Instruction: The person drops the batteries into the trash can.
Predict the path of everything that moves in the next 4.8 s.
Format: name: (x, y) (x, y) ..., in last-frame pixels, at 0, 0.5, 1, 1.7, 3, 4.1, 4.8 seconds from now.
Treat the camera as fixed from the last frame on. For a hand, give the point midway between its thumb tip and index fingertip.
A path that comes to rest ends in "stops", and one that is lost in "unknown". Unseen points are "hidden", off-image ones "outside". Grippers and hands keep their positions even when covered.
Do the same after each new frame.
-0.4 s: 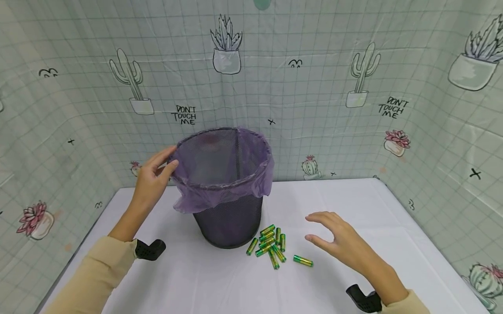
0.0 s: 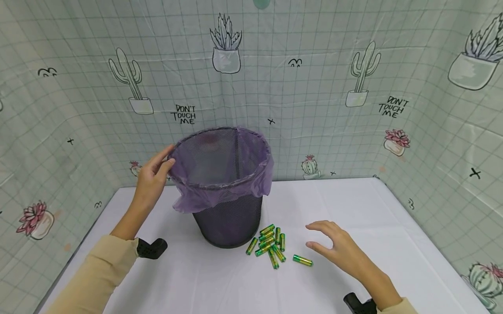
green and gold battery: (303, 261) (303, 261) (303, 261) (303, 259) (303, 255) (299, 233) (291, 213)
right hand: (307, 233) (307, 242) (308, 250) (309, 260) (310, 254) (307, 233) (300, 215)

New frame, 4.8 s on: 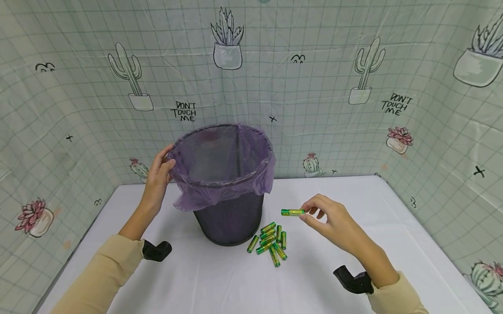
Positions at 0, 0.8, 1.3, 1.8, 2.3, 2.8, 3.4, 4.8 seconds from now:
green and gold battery: (293, 212) (278, 183) (267, 170) (257, 166) (238, 201) (218, 235) stops
right hand: (302, 213) (290, 186) (279, 174) (266, 168) (259, 167) (269, 165) (281, 183) (287, 225)

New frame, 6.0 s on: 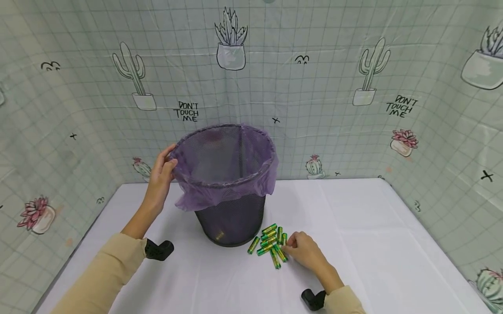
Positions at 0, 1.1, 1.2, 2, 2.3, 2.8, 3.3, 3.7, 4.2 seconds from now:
green and gold battery: (284, 241) (286, 240) (286, 240) (290, 225) (291, 210) (300, 199) (284, 178) (267, 165) (258, 165)
right hand: (288, 246) (291, 248) (293, 248) (298, 231) (299, 217) (303, 192) (289, 169) (272, 156) (261, 158)

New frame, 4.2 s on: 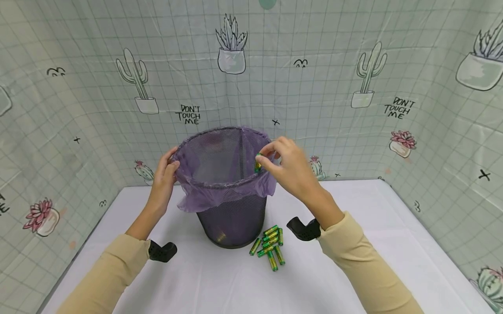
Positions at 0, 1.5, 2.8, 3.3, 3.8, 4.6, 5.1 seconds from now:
green and gold battery: (281, 236) (281, 236) (281, 236) (282, 236) (285, 232) (289, 200) (293, 184)
right hand: (261, 158) (288, 210) (284, 242) (287, 242) (292, 235) (299, 201) (303, 185)

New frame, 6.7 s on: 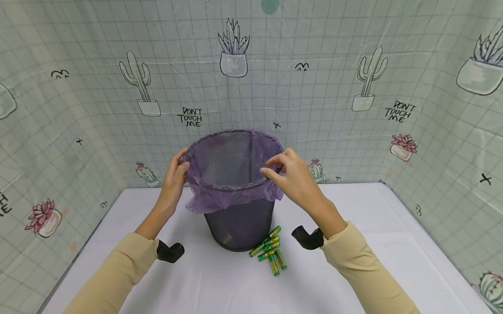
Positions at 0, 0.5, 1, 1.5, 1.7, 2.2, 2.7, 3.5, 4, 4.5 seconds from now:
green and gold battery: (281, 259) (281, 259) (281, 259) (281, 259) (281, 259) (281, 259) (281, 260) (282, 261) (283, 259) (288, 246)
right hand: (266, 169) (285, 172) (293, 199) (293, 231) (292, 244) (287, 261) (286, 265) (287, 267) (290, 264) (294, 249)

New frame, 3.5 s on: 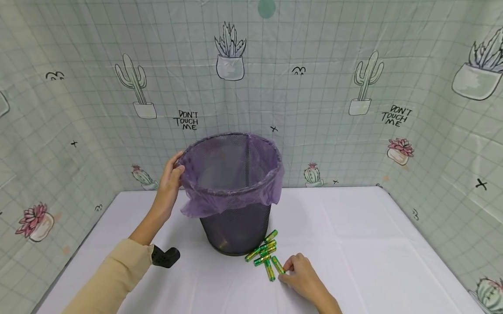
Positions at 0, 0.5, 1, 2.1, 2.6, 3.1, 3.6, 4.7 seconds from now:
green and gold battery: (278, 266) (279, 264) (284, 250) (280, 197) (282, 188) (273, 174) (262, 172) hidden
right hand: (284, 272) (287, 269) (290, 253) (290, 200) (288, 182) (276, 168) (264, 167) (283, 185)

